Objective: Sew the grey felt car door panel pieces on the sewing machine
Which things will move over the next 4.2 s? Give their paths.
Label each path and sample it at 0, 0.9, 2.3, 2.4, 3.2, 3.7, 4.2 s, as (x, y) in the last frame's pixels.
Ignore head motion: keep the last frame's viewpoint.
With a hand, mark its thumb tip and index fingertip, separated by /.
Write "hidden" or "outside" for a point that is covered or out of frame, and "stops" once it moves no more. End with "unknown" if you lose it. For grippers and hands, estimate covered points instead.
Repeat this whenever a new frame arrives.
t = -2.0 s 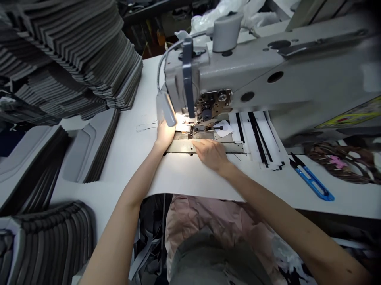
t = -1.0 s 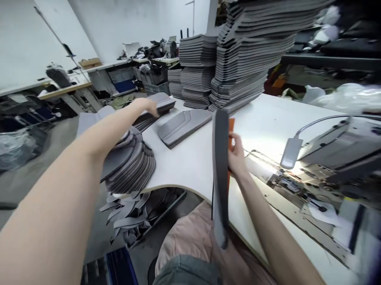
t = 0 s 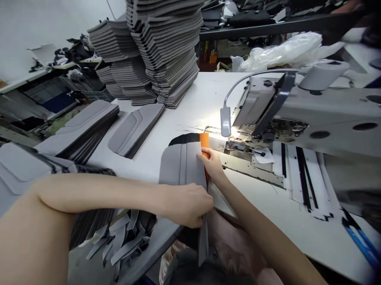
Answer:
black-backed panel with orange trim: (186, 141) hidden (193, 152) (193, 151) (190, 150) stops
long grey stitched felt panel: (182, 176) (192, 200) (200, 190) (199, 189) (193, 193) (193, 199) (193, 197)
white strip with black edge: hidden hidden hidden hidden (306, 181) (238, 216) (232, 211)
left hand: (198, 217)/(192, 221) (223, 149)/(218, 147) (225, 155)/(233, 156) (224, 154)/(234, 156) (223, 154)/(232, 156) (220, 151)/(225, 149) (227, 159)/(232, 158)
right hand: (195, 150)/(196, 149) (226, 177)/(221, 182) (236, 169)/(230, 174) (256, 161)/(247, 159) (299, 159)/(295, 159) (234, 157)/(229, 162) (236, 159)/(230, 165)

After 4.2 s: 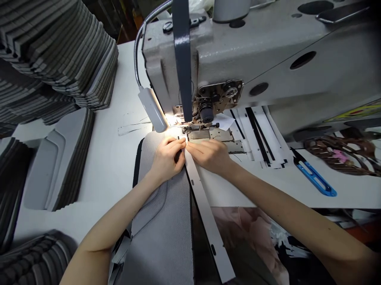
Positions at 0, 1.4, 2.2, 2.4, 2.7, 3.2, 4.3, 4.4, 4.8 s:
long grey stitched felt panel: (162, 218) (161, 201) (162, 183) (162, 179) (160, 170) (154, 154) (152, 144) stops
white strip with black edge: (205, 210) (189, 188) (186, 169) (186, 167) (186, 162) (186, 150) (184, 138) stops
left hand: (183, 151)/(188, 148) (185, 143)/(187, 146) (186, 140)/(187, 144) (187, 145)/(189, 148) (186, 140)/(187, 144) (186, 148)/(189, 150) (186, 150)/(187, 153) (185, 150)/(188, 152) (183, 150)/(188, 152)
right hand: (192, 147)/(191, 154) (191, 169)/(186, 153) (193, 180)/(190, 157) (193, 172)/(187, 152) (192, 179)/(189, 157) (190, 172)/(194, 144) (191, 155)/(189, 147) (191, 156)/(190, 159) (196, 161)/(194, 169)

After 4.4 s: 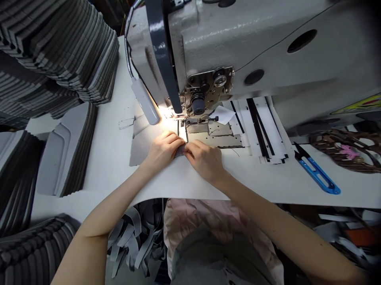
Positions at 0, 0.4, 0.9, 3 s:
long grey stitched felt panel: (148, 139) (147, 137) (147, 133) (155, 119)
left hand: (181, 144)/(185, 146) (179, 143)/(185, 145) (177, 142)/(186, 141) (158, 131)/(161, 127)
right hand: (187, 150)/(187, 152) (192, 155)/(191, 163) (192, 150)/(188, 154) (192, 162)/(186, 152)

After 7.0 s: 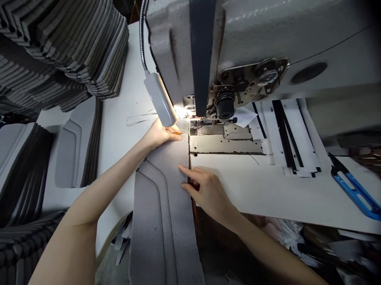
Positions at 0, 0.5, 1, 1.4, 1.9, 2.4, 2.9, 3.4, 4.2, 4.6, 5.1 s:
orange trim strip: (195, 212) (200, 204) (200, 202) (199, 198) (199, 194) (198, 199) (199, 197) (201, 195) (203, 204) hidden hidden
short grey felt panel with black backing: (164, 207) (168, 199) (169, 199) (172, 199) (170, 206) (165, 211) (167, 201) (169, 196) (170, 184) (173, 183) (170, 177)
white strip with black edge: hidden hidden hidden hidden (294, 143) (190, 206) (193, 198) (194, 190) (196, 183) (199, 183) (198, 178)
left hand: (184, 140)/(180, 133) (188, 128)/(180, 124) unknown
right hand: (184, 184)/(176, 166) (191, 171)/(183, 156) (194, 168)/(185, 155) (201, 166)/(196, 156) (288, 142)/(280, 144) (188, 246)/(185, 248) (189, 233)/(191, 243) (198, 229)/(201, 233) (203, 228)/(200, 194) (203, 233)/(203, 199) (199, 234)/(200, 198)

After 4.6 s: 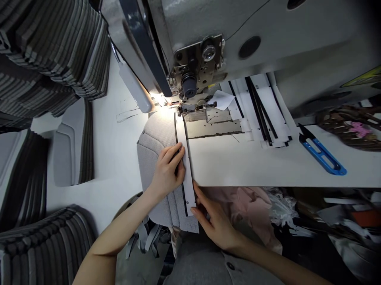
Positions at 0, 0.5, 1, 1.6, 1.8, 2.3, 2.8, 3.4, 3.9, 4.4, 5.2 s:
short grey felt panel with black backing: (162, 168) (160, 163) (159, 161) (159, 152) (157, 146) (156, 141) (153, 135) (153, 124) (153, 120) (156, 113) (160, 110)
white strip with black edge: (186, 165) (186, 161) (181, 155) (180, 147) (179, 144) (179, 137) (179, 130) (178, 120) (179, 117) hidden hidden
left hand: (181, 161)/(190, 149) (181, 158)/(191, 146) (178, 147)/(188, 135) (176, 133)/(186, 126) (177, 136)/(186, 128) (176, 129)/(184, 124) (178, 131)/(184, 126) (179, 130)/(182, 132) (173, 126)/(182, 126) (176, 124)/(182, 121) (171, 115)/(177, 115)
right hand: (193, 208)/(192, 179) (192, 211)/(190, 180) (186, 202)/(188, 174) (183, 187)/(182, 162) (182, 180)/(181, 157) (182, 168)/(182, 148) (182, 156)/(182, 134) (184, 142)/(184, 128) (185, 136)/(181, 137) (189, 127)/(180, 128) (189, 125)/(182, 124)

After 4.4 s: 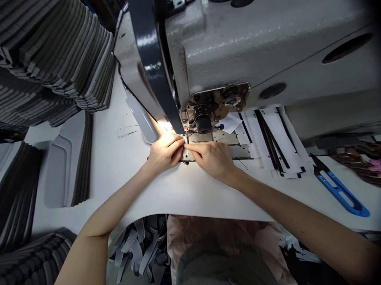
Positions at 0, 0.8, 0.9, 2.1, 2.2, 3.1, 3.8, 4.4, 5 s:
orange trim strip: hidden hidden hidden hidden hidden (146, 186) (148, 151) (180, 155) hidden
short grey felt panel with black backing: (161, 133) (164, 129) (164, 130) (145, 112) (143, 122) (131, 208) (111, 235) (121, 220) hidden
long grey stitched felt panel: (8, 160) (8, 160) (8, 160) (8, 160) (8, 160) hidden (147, 248) (157, 233) (159, 214)
left hand: (181, 146)/(187, 143) (176, 135)/(182, 135) (175, 135)/(181, 135) (161, 130)/(167, 123) unknown
right hand: (194, 149)/(185, 148) (194, 147)/(186, 144) (195, 147)/(186, 144) (195, 166)/(187, 160) (195, 175)/(189, 165) (143, 178)/(118, 159) (142, 179)/(153, 176) (182, 183)/(181, 188) (190, 165)/(187, 172)

